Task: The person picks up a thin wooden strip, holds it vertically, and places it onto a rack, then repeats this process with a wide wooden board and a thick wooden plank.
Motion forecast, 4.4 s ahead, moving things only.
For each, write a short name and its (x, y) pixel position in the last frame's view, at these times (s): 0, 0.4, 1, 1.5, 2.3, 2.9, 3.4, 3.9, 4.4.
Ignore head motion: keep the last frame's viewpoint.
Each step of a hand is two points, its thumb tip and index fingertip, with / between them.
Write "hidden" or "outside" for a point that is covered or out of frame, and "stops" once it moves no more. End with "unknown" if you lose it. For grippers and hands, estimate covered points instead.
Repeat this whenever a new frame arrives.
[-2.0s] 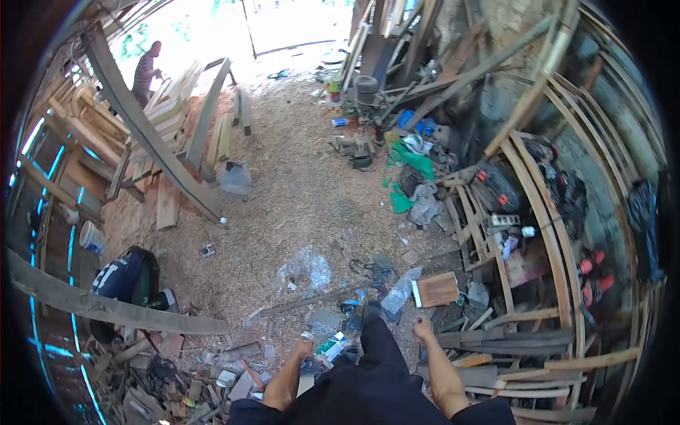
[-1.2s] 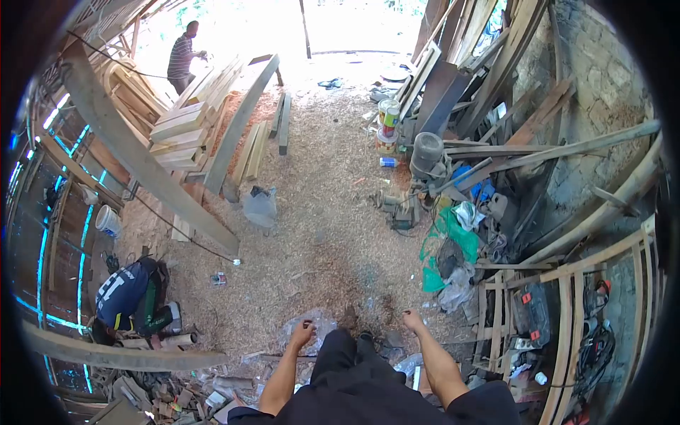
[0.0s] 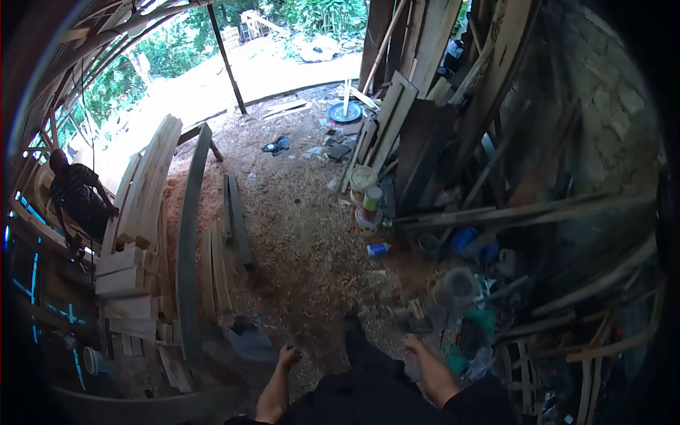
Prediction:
left hand: (297, 350)/(297, 347) (283, 313)/(283, 312) (264, 231)/(265, 233) (265, 182)/(266, 185) (273, 127)/(273, 131) (277, 105)/(278, 109) (282, 92)/(281, 95) (313, 81)/(313, 83) (317, 94)/(317, 95)
right hand: (400, 342)/(401, 341) (379, 288)/(379, 289) (355, 234)/(354, 236) (336, 202)/(335, 206) (328, 139)/(327, 142) (320, 104)/(320, 107) (323, 111)/(321, 114) (313, 98)/(312, 101) (316, 105)/(319, 110)

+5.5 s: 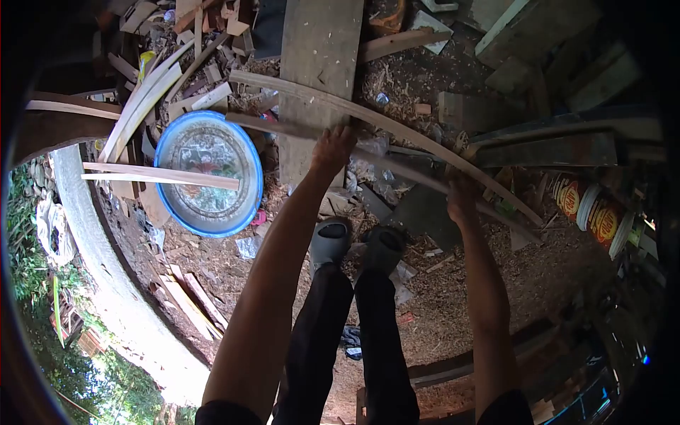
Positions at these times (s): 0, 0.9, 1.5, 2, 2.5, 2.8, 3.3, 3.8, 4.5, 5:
thin dark wooden strip: (391, 166) (372, 349) hidden hidden hidden hidden hidden hidden hidden hidden
left hand: (348, 146)/(352, 137) outside unknown
right hand: (455, 189)/(455, 174) outside unknown

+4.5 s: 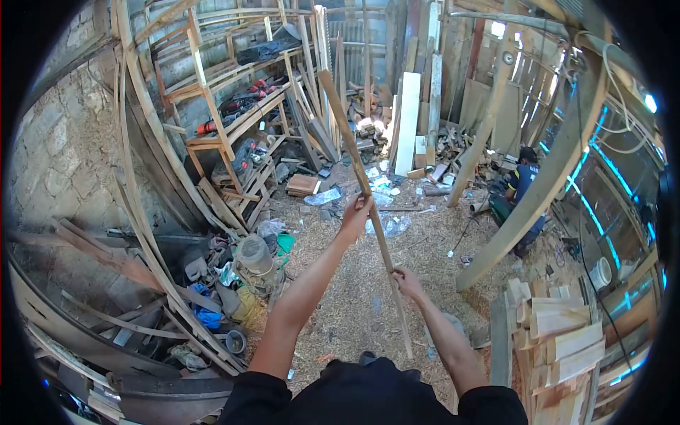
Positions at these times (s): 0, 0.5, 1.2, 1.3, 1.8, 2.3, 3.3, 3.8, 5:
thin dark wooden strip: (375, 218) (377, 169) (365, 121) (367, 116) (361, 100) (347, 84) (327, 75) (318, 77) (306, 93)
left hand: (372, 198)/(369, 196) (371, 136)/(371, 137) (365, 98)/(365, 100) (367, 93)/(367, 95) (360, 78)/(359, 80) (344, 65)/(343, 66) (333, 59)/(329, 57) (324, 61)/(321, 61) (310, 79)/(309, 81)
right hand: (392, 275)/(392, 270) (394, 199)/(394, 197) (382, 142)/(382, 143) (383, 135)/(383, 136) (376, 113)/(376, 114) (358, 95)/(358, 95) (335, 75)/(335, 75) (325, 78)/(323, 78) (311, 83)/(310, 83)

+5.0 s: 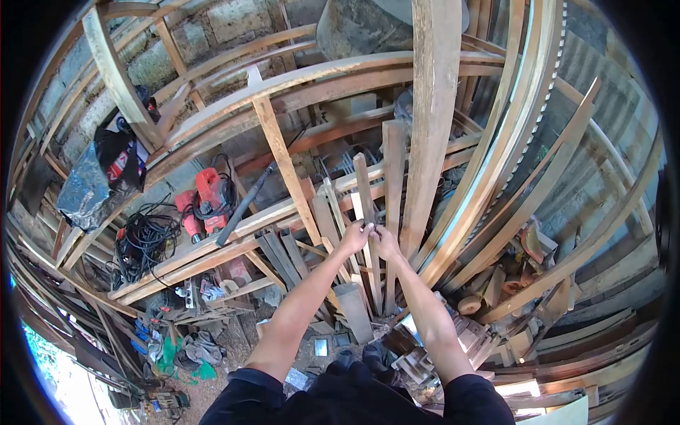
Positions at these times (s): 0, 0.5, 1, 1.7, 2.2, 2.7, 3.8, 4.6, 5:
thin dark wooden strip: (370, 228) (360, 218) (363, 231) hidden hidden hidden hidden hidden hidden
left hand: (372, 224)/(369, 225) (362, 212)/(352, 198) (316, 362)/(319, 362) outside outside outside outside outside unknown
right hand: (374, 234)/(375, 228) (371, 227)/(367, 212) (373, 325)/(371, 321) (252, 414)/(253, 413) (223, 407)/(226, 405) (164, 421)/(167, 421) outside outside outside

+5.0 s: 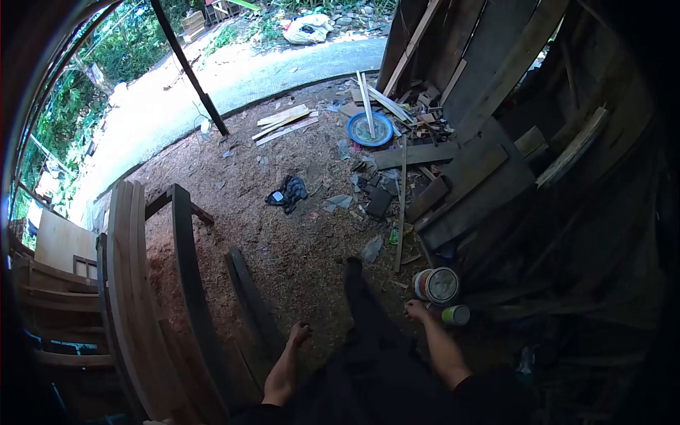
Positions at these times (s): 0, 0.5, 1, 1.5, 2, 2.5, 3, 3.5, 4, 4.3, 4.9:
long flat pale wooden slat: (402, 204) (402, 204) (402, 204) (402, 204) (402, 204) (402, 204) (399, 194) (373, 171) (374, 152) (379, 175) (440, 302)
left hand: (309, 326)/(309, 325) (284, 240)/(286, 242) (279, 170)/(279, 173) (297, 143)/(297, 146) (335, 108)/(333, 111) (377, 132)/(377, 133) (405, 163)/(409, 165) (388, 135)/(389, 136) (385, 101)/(390, 103) (397, 108)/(405, 111) (416, 201)/(423, 209)
right hand: (406, 305)/(405, 306) (385, 238)/(383, 241) (377, 220)/(375, 222) (363, 196)/(363, 199) (387, 138)/(386, 141) (389, 168)/(390, 172) (404, 193)/(409, 193) (387, 166)/(386, 169) (373, 139)/(374, 143) (357, 165)/(361, 168) (353, 231)/(356, 240)

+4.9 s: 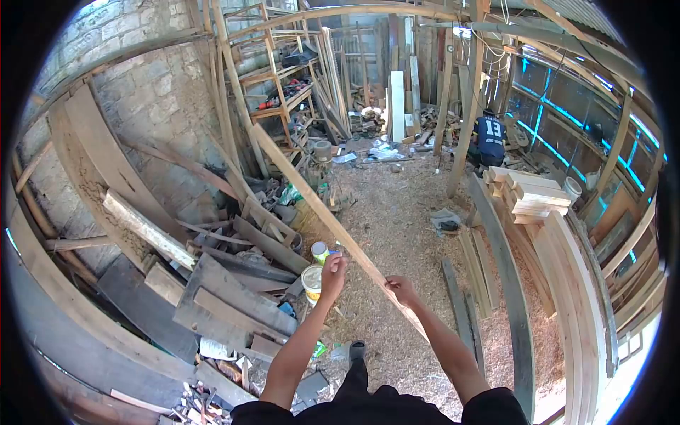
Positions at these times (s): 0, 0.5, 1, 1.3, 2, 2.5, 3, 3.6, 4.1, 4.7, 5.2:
long flat pale wooden slat: (345, 239) (362, 186) (385, 158) (388, 135) (402, 115) (393, 101) (381, 96) (369, 85) (360, 81) (352, 73) (345, 71)
left hand: (343, 261)/(341, 257) (369, 191)/(367, 188) (386, 149)/(385, 149) (393, 126)/(391, 125) (403, 105)/(403, 105) (399, 94)/(399, 94) (387, 88)/(387, 88) (371, 79)/(371, 79) (362, 76)/(362, 77) (354, 74)/(353, 75) (345, 74)/(345, 74)
right hand: (386, 286)/(386, 281) (391, 218)/(391, 212) (401, 171)/(400, 169) (405, 149)/(404, 147) (414, 121)/(412, 119) (407, 108)/(406, 107) (396, 104)/(395, 104) (377, 92)/(377, 92) (366, 90)/(365, 90) (357, 66)/(355, 68) (344, 64)/(344, 65)

